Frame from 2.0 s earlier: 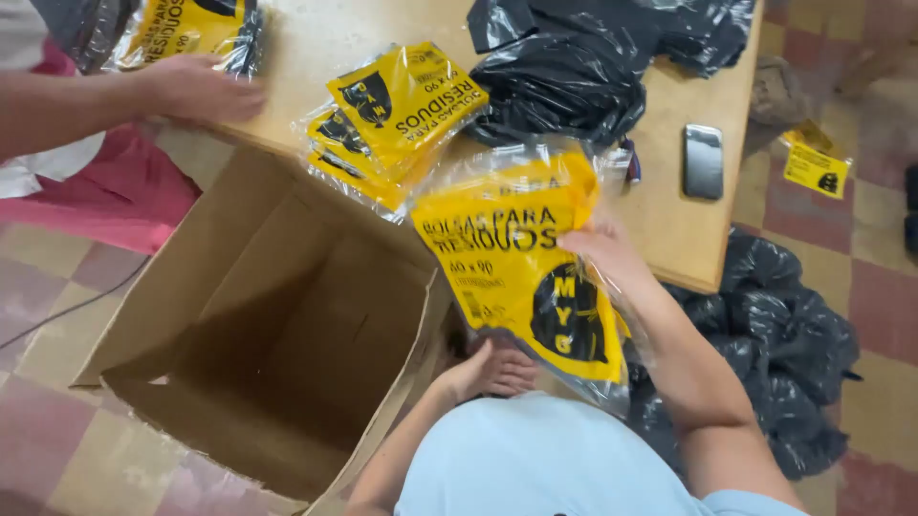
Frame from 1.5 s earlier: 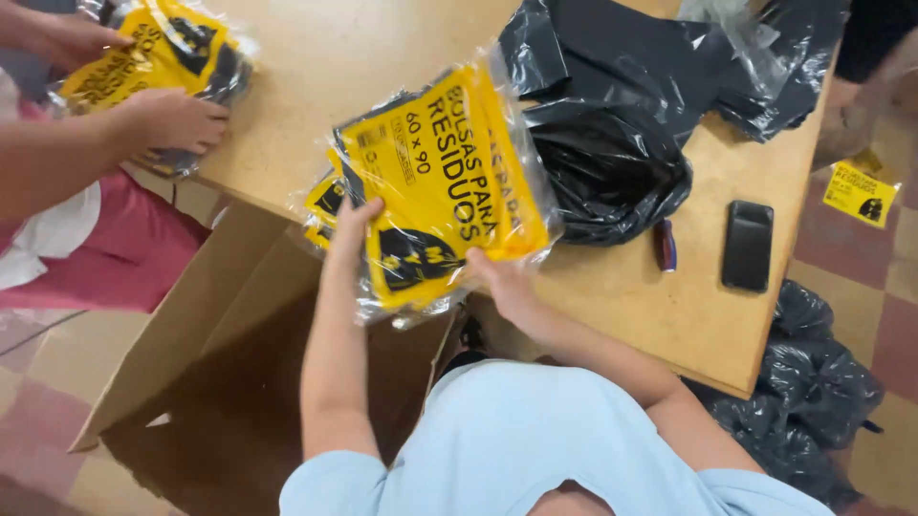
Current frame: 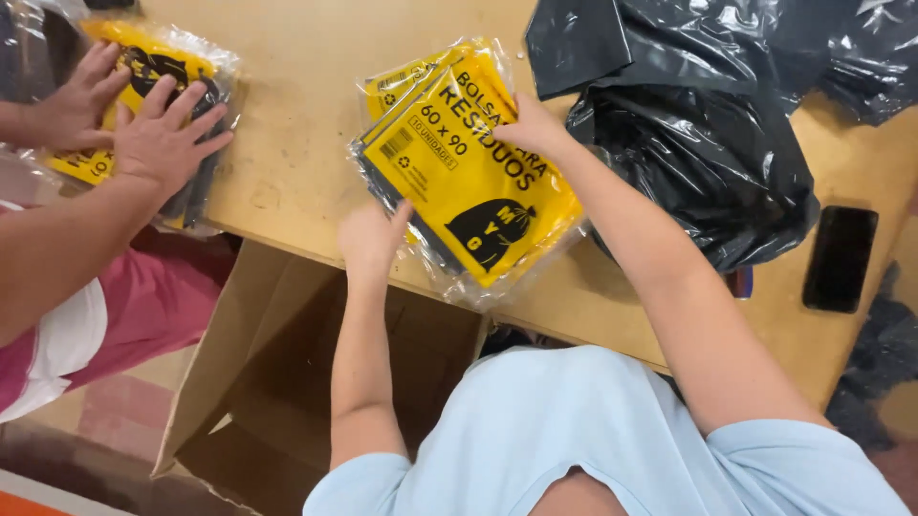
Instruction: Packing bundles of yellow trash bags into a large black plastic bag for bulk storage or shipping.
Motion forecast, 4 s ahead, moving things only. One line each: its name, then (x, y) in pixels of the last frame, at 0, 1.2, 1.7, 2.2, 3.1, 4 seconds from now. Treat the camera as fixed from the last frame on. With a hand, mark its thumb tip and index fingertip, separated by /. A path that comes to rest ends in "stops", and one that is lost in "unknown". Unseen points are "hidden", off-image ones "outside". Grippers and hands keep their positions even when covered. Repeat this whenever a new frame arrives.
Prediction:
bunch of yellow trash bag packs: (466, 179) (507, 195) (621, 269) (689, 343) (651, 289) (656, 290)
yellow trash bag pack: hidden hidden (505, 209) (505, 209) (505, 209) (472, 171)
left hand: (409, 201)/(393, 231) (481, 162)/(459, 136) (608, 336)/(581, 318) (613, 345)/(600, 321) (635, 297)/(629, 259) (439, 131)/(406, 101)
right hand: (496, 133)/(504, 114) (506, 253)/(503, 215) (622, 300)/(634, 265) (793, 353)/(775, 355) (631, 321)/(648, 270) (530, 250)/(532, 225)

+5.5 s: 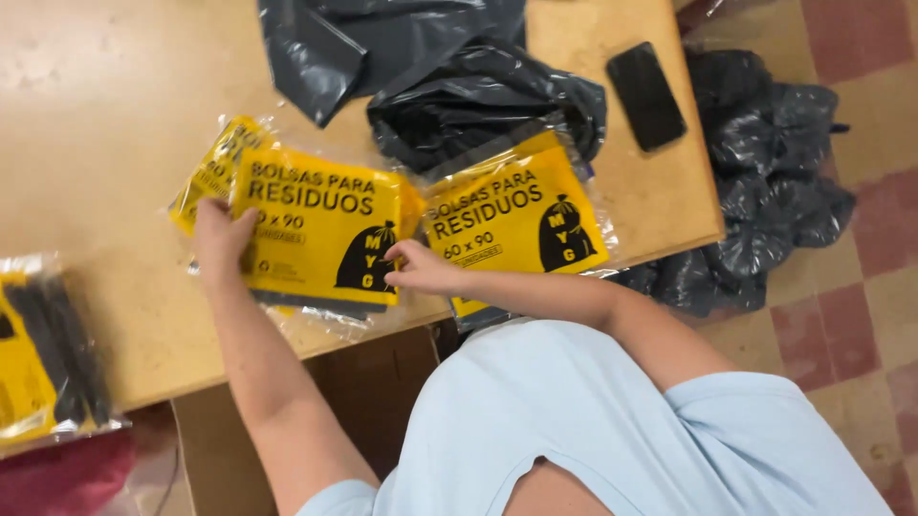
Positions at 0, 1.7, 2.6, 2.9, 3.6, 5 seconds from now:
yellow trash bag pack: (316, 229) (269, 206) (311, 251) (414, 262) (537, 217) (505, 211)
yellow trash bag pack: hidden hidden (311, 236) (311, 236) (311, 236) (284, 216)
left hand: (258, 215)/(230, 213) (212, 158)/(195, 161) (278, 260)/(276, 248) (345, 341)/(288, 329) (466, 240)/(454, 229) (224, 213)/(203, 206)
right hand: (385, 280)/(385, 259) (393, 280)/(375, 265) (383, 259)/(383, 244) (484, 216)/(468, 184) (595, 181)/(604, 183) (374, 296)/(341, 267)

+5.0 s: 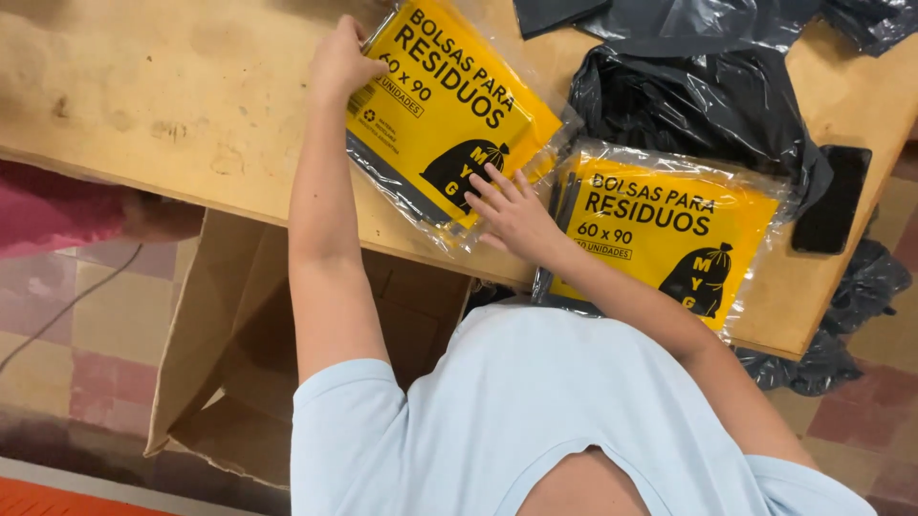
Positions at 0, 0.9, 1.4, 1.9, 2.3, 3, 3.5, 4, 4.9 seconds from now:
yellow trash bag pack: (445, 115) (703, 246) (673, 237) (674, 232) (674, 232) (674, 232) hidden hidden hidden
yellow trash bag pack: hidden (453, 143) (457, 120) (474, 143) (472, 136) (489, 175) (685, 223) (649, 239) (661, 280)
left hand: (385, 73)/(370, 53) (548, 228)/(543, 205) (432, 79)/(414, 63) (404, 95)/(415, 84) (417, 91)/(410, 78) (464, 179)/(471, 169) (586, 234)/(565, 204) (593, 227)/(547, 213) (638, 275)/(604, 247)
right hand: (477, 240)/(464, 196) (807, 274)/(790, 279) (756, 246)/(766, 260) (516, 246)/(507, 206) (489, 263)/(478, 217) (523, 253)/(522, 216) (828, 256)/(802, 264) (750, 266)/(771, 255) (790, 280)/(799, 288)

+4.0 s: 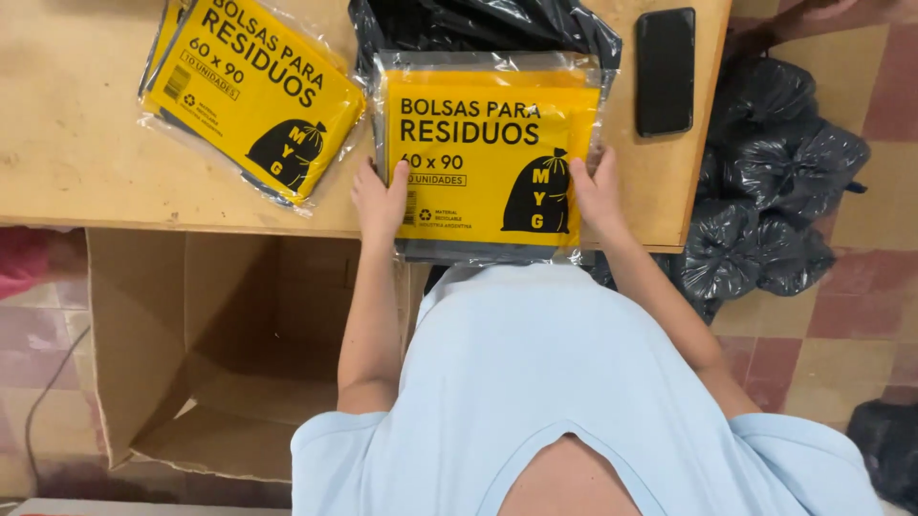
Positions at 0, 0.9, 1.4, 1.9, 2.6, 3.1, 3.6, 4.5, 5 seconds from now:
yellow trash bag pack: (488, 161) (516, 200) (519, 200) (519, 200) (519, 200) (519, 200) (519, 200) (519, 200) (522, 193)
large black plastic bag: (485, 26) (485, 26) (469, 26) (447, 9) (492, 30) (445, 21) outside (458, 15) (455, 12)
left hand: (407, 160)/(371, 158) (445, 196)/(412, 177) (422, 79)/(400, 22) (383, 85)/(356, 52) (391, 42)/(389, 10) (382, 75)/(383, 26) (393, 66)/(383, 35) (400, 89)/(383, 52) (435, 179)/(391, 172)
right hand: (566, 161)/(592, 144) (612, 166)/(626, 172) (503, 90)/(518, 35) (521, 79)/outside (653, 9)/outside (571, 77)/(580, 71) outside (535, 91)/(510, 20) (569, 147)/(619, 122)

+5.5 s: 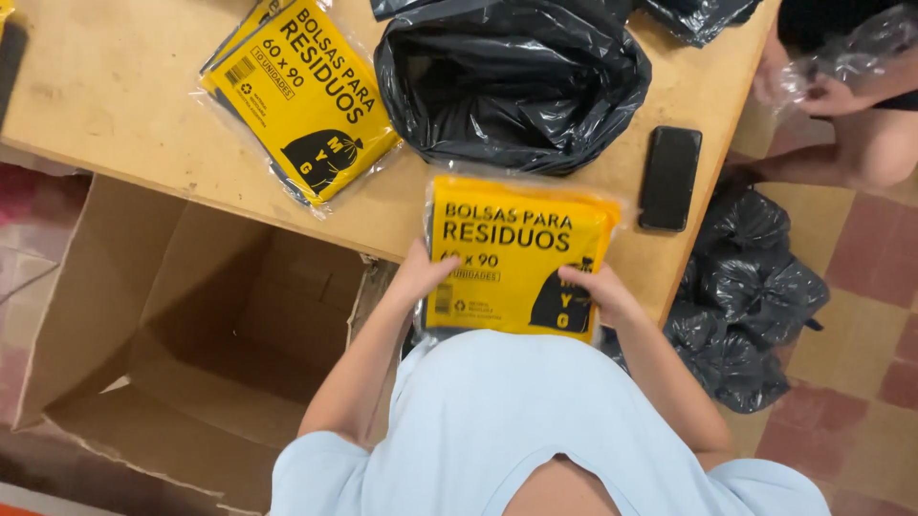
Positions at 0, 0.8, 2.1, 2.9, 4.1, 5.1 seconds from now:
yellow trash bag pack: (516, 258) (530, 80) (531, 146) (530, 163) hidden (577, 164)
large black plastic bag: (509, 86) (509, 86) (424, 182) (429, 180) (531, 140) (504, 114)
left hand: (484, 260)/(439, 239) (453, 82)/(426, 57) (442, 253)/(441, 251) (429, 58)/(430, 59) (438, 232)/(424, 239) (512, 195)/(496, 204)
right hand: (545, 266)/(558, 257) (575, 114)/(580, 91) (560, 165)/(577, 153) (562, 197)/(568, 171) (593, 223)/(595, 201) (522, 178)/(527, 155)

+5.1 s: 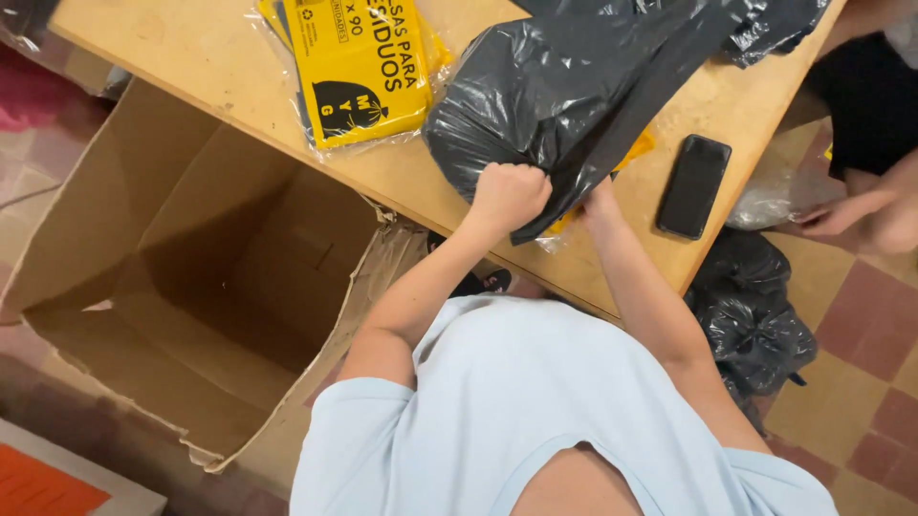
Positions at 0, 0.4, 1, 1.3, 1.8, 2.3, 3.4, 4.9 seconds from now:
yellow trash bag pack: (617, 165) (589, 158) (582, 164) (591, 146) (585, 100) (585, 100) hidden hidden
bunch of yellow trash bag packs: (356, 64) (356, 64) (356, 64) (356, 64) (356, 64) (356, 64) (356, 64) (373, 125)
large black plastic bag: (552, 107) (523, 112) (493, 130) (494, 124) (538, 119) (555, 114) (620, 74) (572, 57)
left hand: (549, 185)/(531, 191) (532, 264)/(526, 244) (515, 268)/(512, 260) (510, 249)/(521, 239) (542, 191)/(549, 198) (590, 194)/(602, 176) (497, 22)/outside (317, 99)/(311, 92)
right hand: (558, 172)/(566, 152) (560, 164)/(568, 149) (550, 157)/(564, 143) (555, 220)/(565, 177) (673, 86)/(655, 98) (594, 191)/(595, 149) (753, 82)/(791, 90) (374, 88)/(391, 66)

